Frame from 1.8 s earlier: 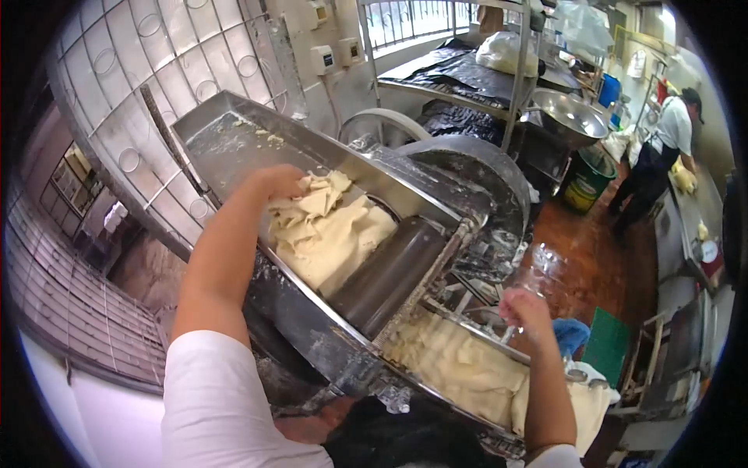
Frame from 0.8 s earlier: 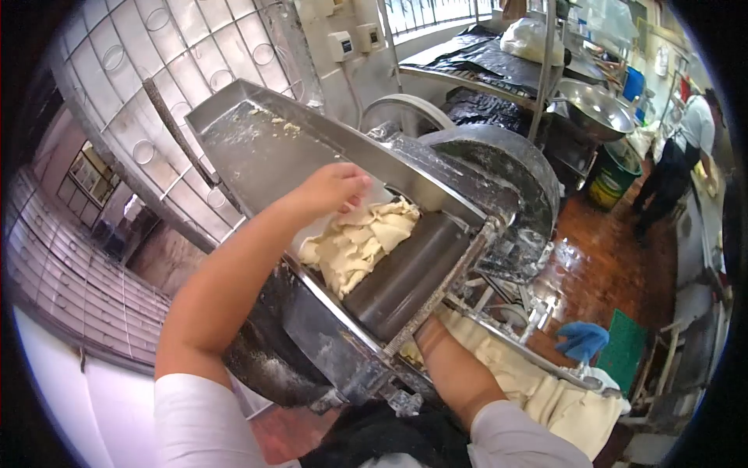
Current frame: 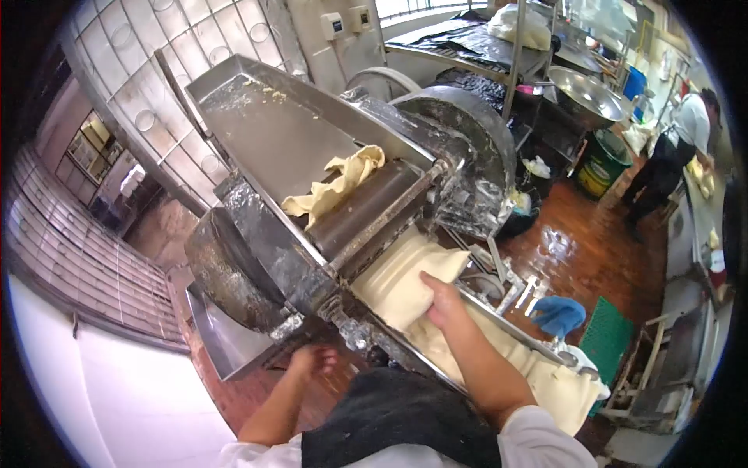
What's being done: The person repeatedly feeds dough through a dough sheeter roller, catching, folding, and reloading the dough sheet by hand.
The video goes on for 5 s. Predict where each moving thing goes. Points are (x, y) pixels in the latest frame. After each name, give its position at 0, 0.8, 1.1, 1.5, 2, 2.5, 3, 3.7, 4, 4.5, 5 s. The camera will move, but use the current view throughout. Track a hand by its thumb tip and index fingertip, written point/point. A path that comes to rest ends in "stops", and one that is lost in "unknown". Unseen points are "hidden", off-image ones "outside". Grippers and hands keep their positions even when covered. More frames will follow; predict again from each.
smaller dough sheet: (403, 278) (444, 305) (458, 321) (474, 327) (499, 335) hidden hidden (306, 153) (308, 157) (318, 169) (321, 176)
right hand: (423, 275)/(419, 268) (498, 336)/(497, 326) (499, 332)/(496, 323) (505, 331)/(483, 341) (580, 336)/(557, 307) (604, 301)/(588, 287) (589, 315)/(582, 308) (539, 282)/(529, 278) (526, 287)/(517, 284) (512, 292)/(503, 291) (396, 240)/(376, 241)

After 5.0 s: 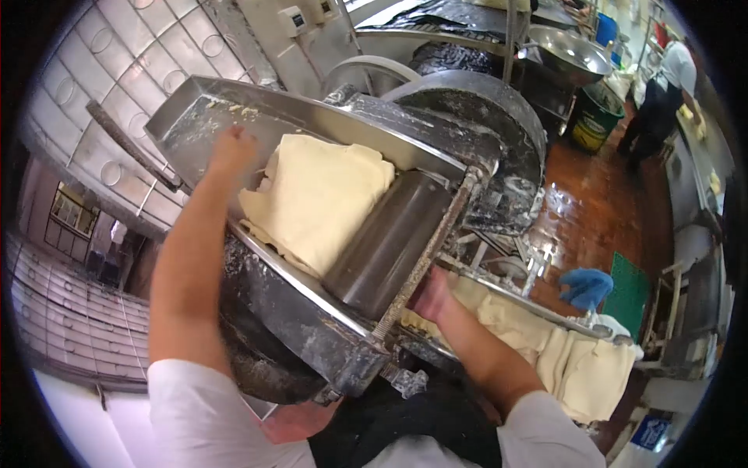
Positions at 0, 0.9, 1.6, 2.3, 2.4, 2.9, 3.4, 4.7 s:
smaller dough sheet: (321, 201) (427, 288) (469, 308) (515, 330) (541, 344) (604, 379) (600, 373) (600, 373)
larger dough sheet: (505, 322) (505, 322) (505, 322) (505, 322) (505, 322) (505, 322) (487, 326) (500, 322)
left hand: (248, 137)/(241, 130) (360, 414)/(358, 405) (428, 301)/(431, 294) (537, 316)/(531, 288) (570, 345)/(572, 312) (541, 376)/(546, 347) (507, 368)/(523, 335) (497, 344)/(500, 326)
right hand: (423, 257)/(400, 262) (436, 276)/(427, 275) (521, 326)/(517, 318) (560, 334)/(547, 335) (578, 333)/(555, 332) (614, 382)/(612, 378) (544, 355)/(549, 345) (522, 334)/(516, 330)

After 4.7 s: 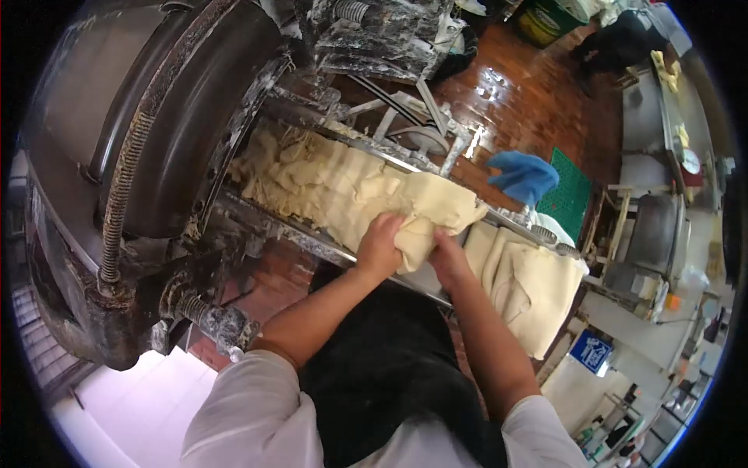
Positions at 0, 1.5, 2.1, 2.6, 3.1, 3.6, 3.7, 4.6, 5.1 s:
larger dough sheet: (403, 211) (448, 249) (517, 319) hidden (85, 64) (99, 57) (94, 60) (149, 81) (133, 102)
left hand: (399, 242)/(402, 217) (393, 237)/(383, 227) (433, 314)/(434, 281) unknown
right hand: (434, 230)/(428, 221) (505, 275)/(501, 260) (563, 317)/(553, 276) unknown

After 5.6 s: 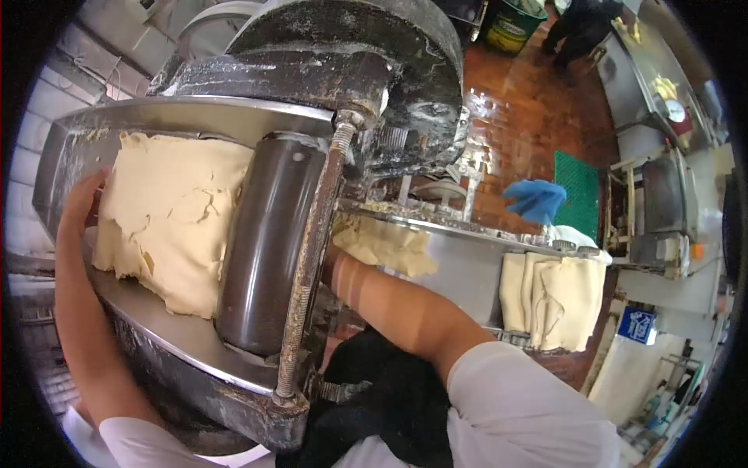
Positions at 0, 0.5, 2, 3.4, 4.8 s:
larger dough sheet: (173, 220) (182, 220) (451, 272) (467, 296) (478, 300)
left hand: (104, 172)/(107, 183) (112, 172)/(110, 177) (361, 279)/(368, 280) (450, 240)/(447, 239) (433, 246)/(431, 249)
right hand: (282, 223)/(264, 235) (350, 246)/(344, 246) (549, 279)/(544, 278) (489, 284)/(489, 284) (507, 236)/(504, 234)

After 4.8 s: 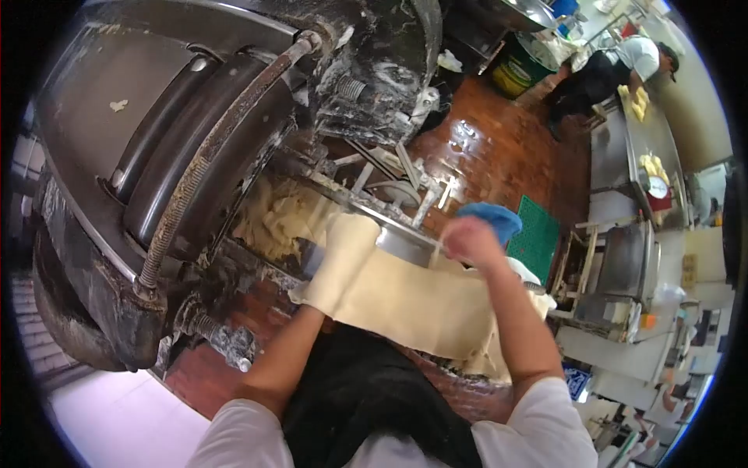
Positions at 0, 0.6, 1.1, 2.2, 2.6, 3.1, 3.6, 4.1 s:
larger dough sheet: (403, 298) (425, 299) (440, 288) stops
clump of dough scraps: (280, 216) (280, 216) (300, 216) (333, 224) (321, 228) (334, 245) (332, 238) (340, 259)
left hand: (369, 228)/(367, 231) (404, 308)/(409, 291) (289, 197)/(259, 210) (314, 230)/(301, 241) (297, 229)/(286, 235) (310, 245)/(315, 241) (319, 231)/(298, 230) (325, 246)/(323, 243)
right hand: (449, 237)/(446, 235) (418, 286)/(421, 285) (387, 267)/(399, 250) (345, 238)/(362, 227) (324, 232)/(331, 218) (338, 251)/(334, 233) (338, 237)/(346, 220) (343, 249)/(338, 236)

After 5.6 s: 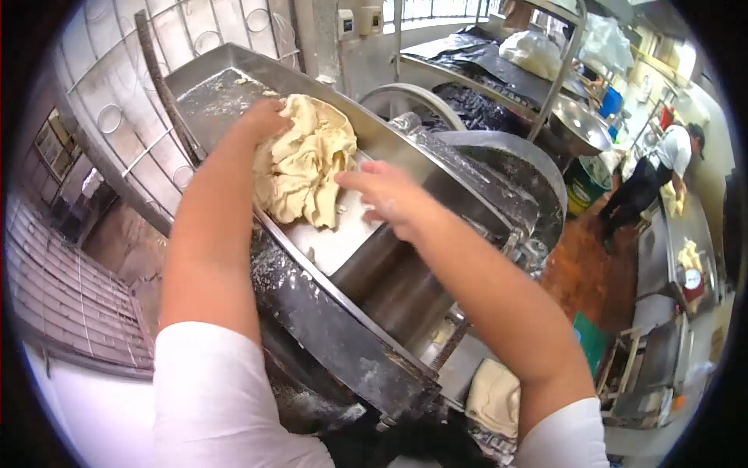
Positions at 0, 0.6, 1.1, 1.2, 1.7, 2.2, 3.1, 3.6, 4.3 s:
clump of dough scraps: (304, 161) (288, 159) (285, 160) (291, 162) (294, 161) (296, 158) (301, 165) (293, 171) (327, 196)
handful of dough crumbs: hidden (440, 328) (440, 328) (440, 328) hidden hidden (554, 303) hidden hidden
left hand: (289, 128)/(280, 108) (284, 105)/(270, 104) (289, 139)/(285, 121) (301, 132)/(288, 122) (306, 130)/(265, 123) (290, 130)/(260, 118) (284, 126)/(262, 133) (264, 104)/(249, 119) (316, 170)/(312, 154)
right hand: (336, 175)/(356, 171) (556, 284)/(541, 274) (455, 373)/(469, 349) (448, 364)/(461, 336) (413, 333)/(413, 324) (427, 376)/(424, 367) (566, 278)/(553, 282) (277, 129)/(289, 129) (577, 353)/(567, 346)

